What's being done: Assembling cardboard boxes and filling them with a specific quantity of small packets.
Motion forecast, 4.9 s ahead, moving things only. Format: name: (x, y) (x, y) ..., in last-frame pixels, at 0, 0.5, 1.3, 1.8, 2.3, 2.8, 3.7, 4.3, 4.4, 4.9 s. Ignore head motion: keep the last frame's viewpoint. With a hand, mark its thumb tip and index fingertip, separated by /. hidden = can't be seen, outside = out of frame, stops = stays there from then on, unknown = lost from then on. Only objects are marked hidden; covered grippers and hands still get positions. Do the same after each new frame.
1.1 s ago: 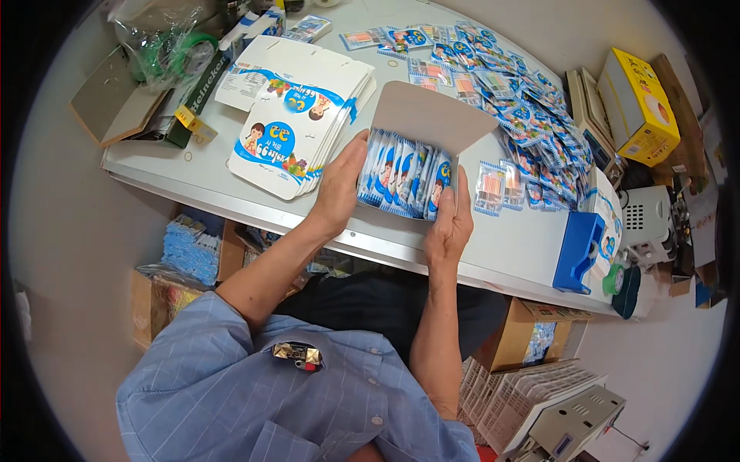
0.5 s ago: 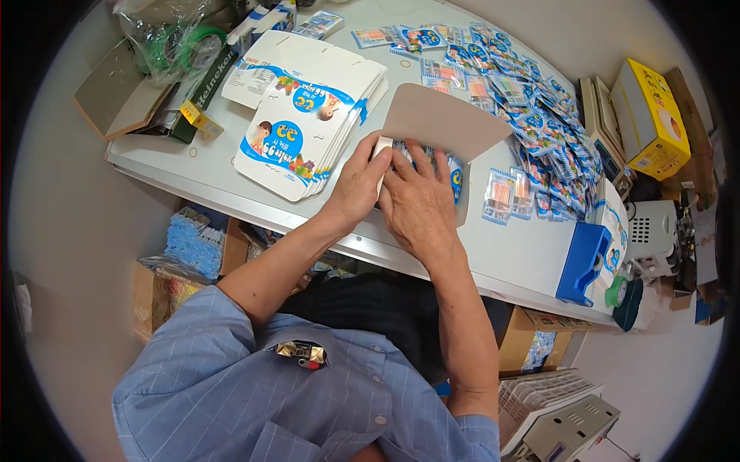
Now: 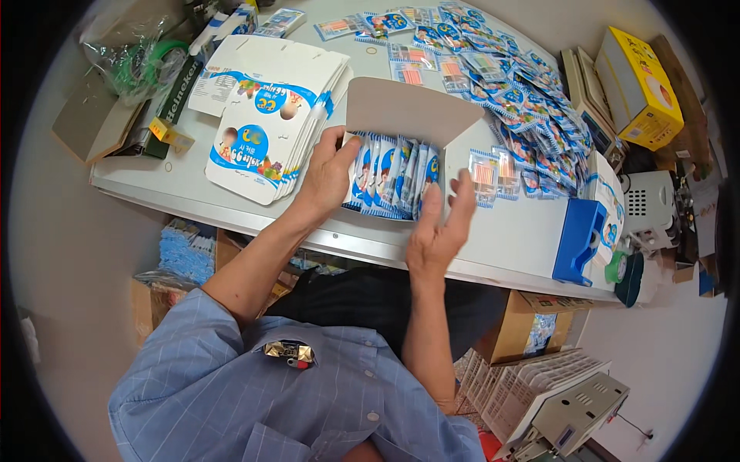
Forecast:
white and blue cardboard box of packets: (397, 165) (391, 168) (407, 177) (401, 174) (405, 175) (412, 176) (409, 176) (406, 189) stops
left hand: (351, 140)/(356, 136) (355, 141)/(359, 136) (368, 151)/(371, 144) (367, 150)/(370, 143) unknown
right hand: (440, 189)/(462, 170) (423, 193)/(434, 162) (442, 201)/(447, 174) (445, 195)/(453, 170) (442, 197)/(456, 185) (462, 195)/(464, 191) (446, 184)/(449, 152) (439, 188)/(451, 197) (435, 194)/(452, 198) (424, 242)/(415, 208)

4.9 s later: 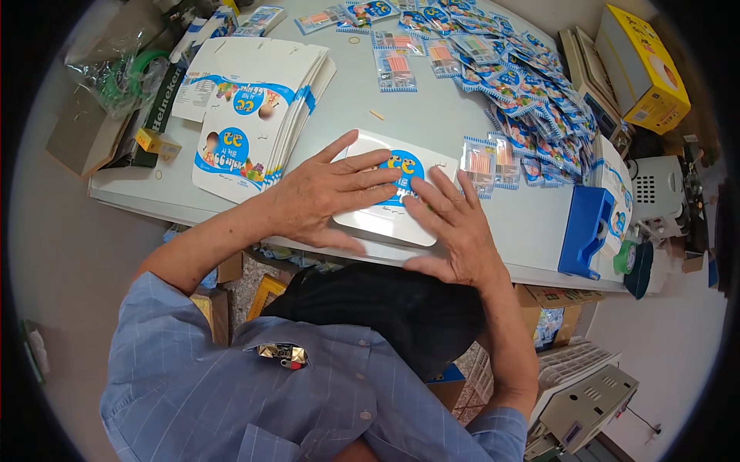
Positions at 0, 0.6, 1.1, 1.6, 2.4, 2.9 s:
white and blue cardboard box of packets: (397, 187) (397, 188) (397, 179) (397, 178) (391, 173) (389, 173)
left hand: (366, 240)/(395, 193) (364, 218)/(393, 213) (365, 217)/(393, 203) (368, 216)/(388, 199) (366, 209)/(385, 199) (364, 208)/(383, 197)
right hand: (415, 238)/(403, 202) (404, 240)/(394, 223) (406, 225)/(405, 209) (410, 221)/(410, 206) (607, 280)/(605, 276) (601, 270)/(594, 269)

